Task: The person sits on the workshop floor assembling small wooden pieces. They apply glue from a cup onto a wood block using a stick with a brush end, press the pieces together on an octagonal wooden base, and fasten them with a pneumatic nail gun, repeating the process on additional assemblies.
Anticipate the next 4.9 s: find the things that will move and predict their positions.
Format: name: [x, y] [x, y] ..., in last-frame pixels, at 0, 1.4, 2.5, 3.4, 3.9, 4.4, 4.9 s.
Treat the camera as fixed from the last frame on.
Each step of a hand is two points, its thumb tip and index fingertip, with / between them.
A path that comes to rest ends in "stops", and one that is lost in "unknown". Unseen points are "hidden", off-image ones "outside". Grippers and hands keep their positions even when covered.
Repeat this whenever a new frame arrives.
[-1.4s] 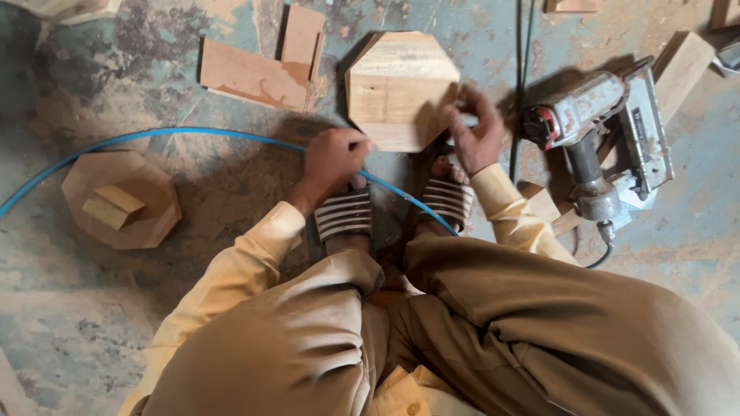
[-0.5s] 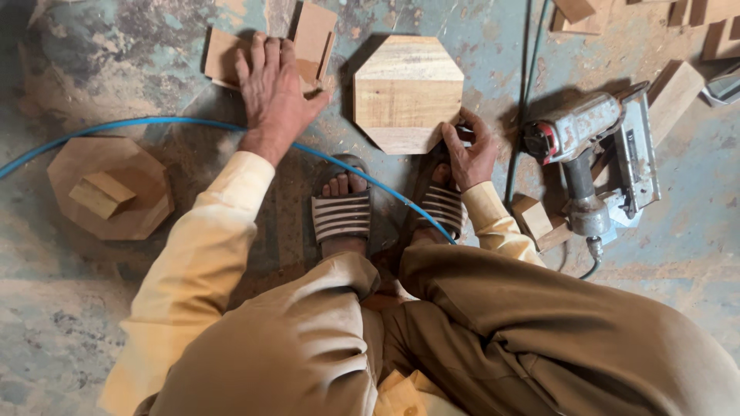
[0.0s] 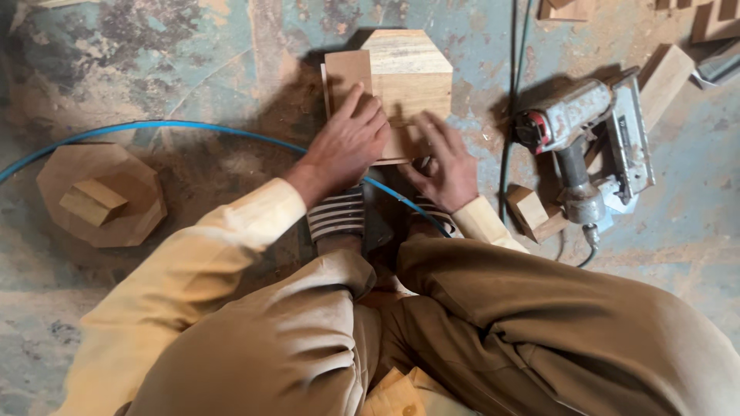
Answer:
L-shaped brown wooden template: [358, 110] [366, 107] [354, 111] [368, 122] stops
small slotted wood block: [527, 208] [527, 208] [527, 208] [527, 208] [527, 208] [520, 222] [544, 209]
left hand: [373, 138]/[376, 120] [351, 128]/[328, 93] [347, 139]/[326, 104] [190, 54]/[175, 13] [347, 140]/[344, 96] [328, 140]/[323, 94] [377, 165]/[375, 136]
right hand: [406, 163]/[423, 115] [414, 154]/[439, 99] [402, 157]/[431, 104] [518, 254]/[526, 243] [530, 312]/[524, 315] [500, 235]/[528, 214] [560, 223]/[530, 200]

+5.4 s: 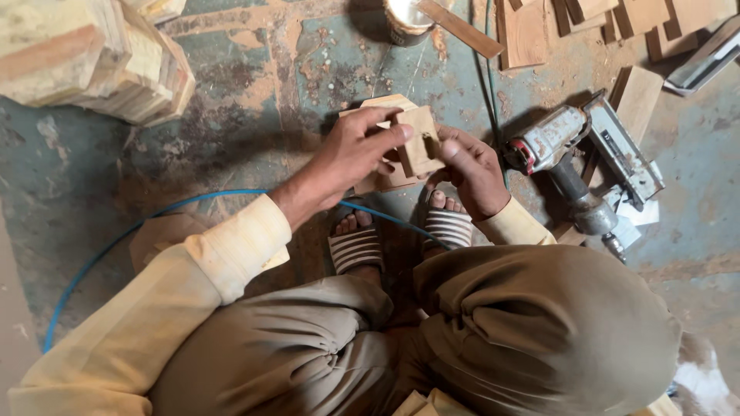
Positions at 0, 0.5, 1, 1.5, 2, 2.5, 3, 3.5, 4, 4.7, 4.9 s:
small slotted wood block: [417, 141] [413, 148] [400, 158] [400, 156] [396, 156] [392, 168] [415, 166] [409, 167] [414, 171] [418, 179] [418, 179]
left hand: [410, 131]/[408, 111] [401, 150]/[406, 111] [384, 131]/[389, 126] [381, 125]/[387, 132] [379, 143]/[382, 137] [379, 156]/[383, 139] [390, 152]/[395, 142] [384, 155]/[391, 143] [387, 159]/[392, 149] [392, 162]/[393, 163] [392, 161]/[394, 164]
right hand: [455, 143]/[428, 132] [442, 150]/[406, 162] [414, 185]/[405, 166] [422, 175]/[410, 167] [438, 160]/[407, 164] [418, 183]/[405, 174] [439, 166]/[398, 172] [436, 168]/[403, 177] [443, 167]/[406, 179] [433, 176]/[410, 185] [433, 177]/[412, 187]

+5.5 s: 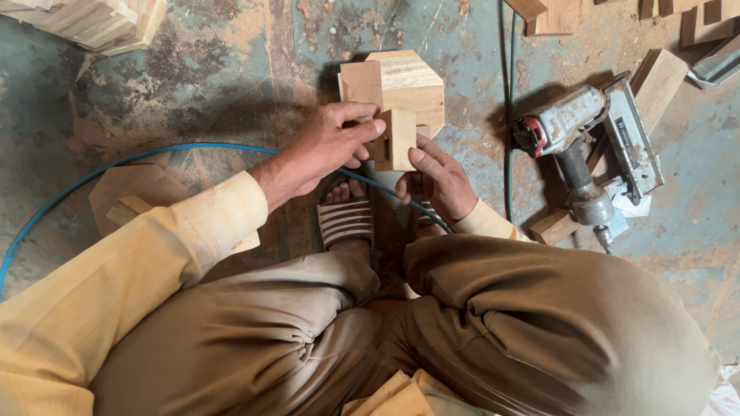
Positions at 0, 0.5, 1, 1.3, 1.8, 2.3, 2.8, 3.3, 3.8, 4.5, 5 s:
small slotted wood block: [397, 140] [388, 142] [389, 141] [392, 135] [397, 137] [407, 138] [398, 134] [378, 114] [376, 123] [393, 104] [391, 89]
flat wooden glue stick: [525, 7] [525, 7] [525, 7] [525, 7] [525, 7] [525, 7] [525, 7] [525, 7] outside [487, 21] [519, 58]
left hand: [380, 127]/[376, 110] [379, 142]/[373, 116] [377, 141]/[382, 125] [382, 144]/[387, 146] [393, 154]/[387, 145] [392, 151]/[392, 142] [390, 142]/[390, 140] [381, 128]/[378, 120] [381, 128]/[373, 134] [382, 114]/[384, 107] [374, 98]/[392, 85]
right hand: [417, 151]/[400, 135] [404, 169]/[399, 133] [396, 174]/[403, 127] [394, 172]/[409, 136] [409, 162]/[403, 136] [399, 168]/[417, 151] [403, 165]/[413, 136] [412, 129]/[426, 90] outside [523, 52]/[504, 57] [544, 114]/[517, 96]

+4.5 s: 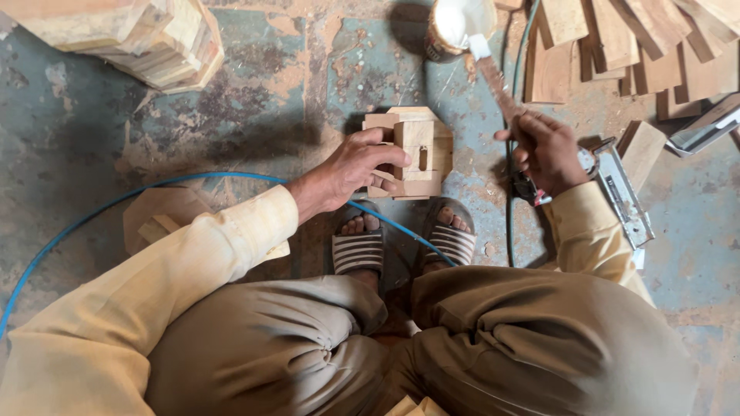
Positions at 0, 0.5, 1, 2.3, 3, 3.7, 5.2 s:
small slotted wood block: [414, 150] [415, 137] [418, 117] [402, 144] [423, 165] [420, 149] [414, 152]
flat wooden glue stick: [498, 89] [524, 117] [493, 159] [505, 42] [532, 79] stops
left hand: [405, 157]/[405, 152] [400, 143]/[416, 134] [401, 140]/[417, 94] [399, 147]/[397, 151] [428, 170]/[413, 175] [389, 174]/[366, 154] [388, 178]/[366, 159]
right hand: [527, 116]/[511, 120] [547, 168]/[523, 152] [541, 220]/[524, 191] [511, 54]/[498, 43] [437, 201]/[429, 134] [426, 178]/[424, 126] [408, 200]/[421, 158]

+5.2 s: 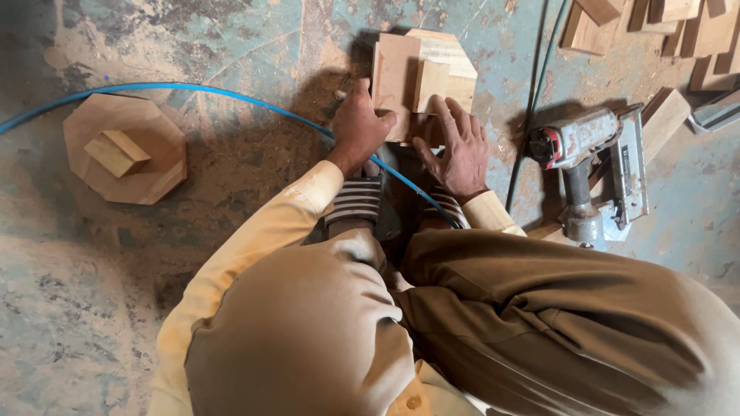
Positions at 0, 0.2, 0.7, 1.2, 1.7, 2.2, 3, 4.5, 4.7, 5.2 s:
L-shaped brown wooden template: [399, 95] [397, 100] [429, 102] [430, 100] [425, 100] [421, 96] [415, 100] [411, 91] [410, 87] [401, 77]
silver and red pneumatic nail gun: [590, 161] [590, 161] [590, 161] [590, 161] [590, 161] [590, 161] [590, 161] [670, 132] [641, 124] [545, 65]
left hand: [394, 115]/[371, 88] [392, 116]/[371, 92] [373, 100]/[337, 59] [434, 91]/[376, 87] [437, 95]/[376, 92] [439, 92]/[379, 91] [437, 93]/[375, 91] [437, 88]/[375, 84] [437, 88]/[374, 83] [441, 82]/[378, 79]
right hand: [416, 142]/[439, 95] [412, 158]/[438, 98] [429, 151]/[443, 98] [434, 153]/[449, 100] [433, 151]/[446, 97] [433, 151]/[446, 96] [431, 155]/[488, 97] [642, 177]/[644, 192] [611, 173]/[612, 187] [528, 101]/[533, 99]

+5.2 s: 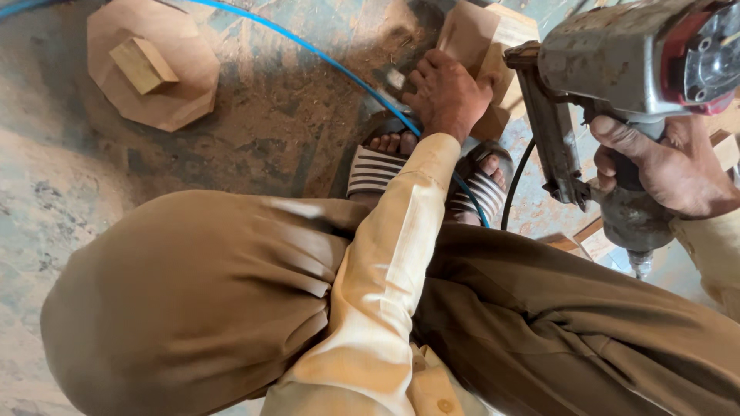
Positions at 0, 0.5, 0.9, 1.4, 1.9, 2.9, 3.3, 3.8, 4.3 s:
silver and red pneumatic nail gun: [624, 92] [622, 83] [618, 83] [621, 98] [630, 102] [638, 159] [601, 160] [600, 151] [606, 166]
right hand: [592, 124]/[595, 122] [592, 117]/[594, 113] [586, 119]/[585, 111] [582, 138]/[585, 129] [599, 139]/[600, 121] [597, 191]/[597, 173] [572, 197]/[572, 193] [570, 189]/[571, 185] [574, 208]/[579, 211]

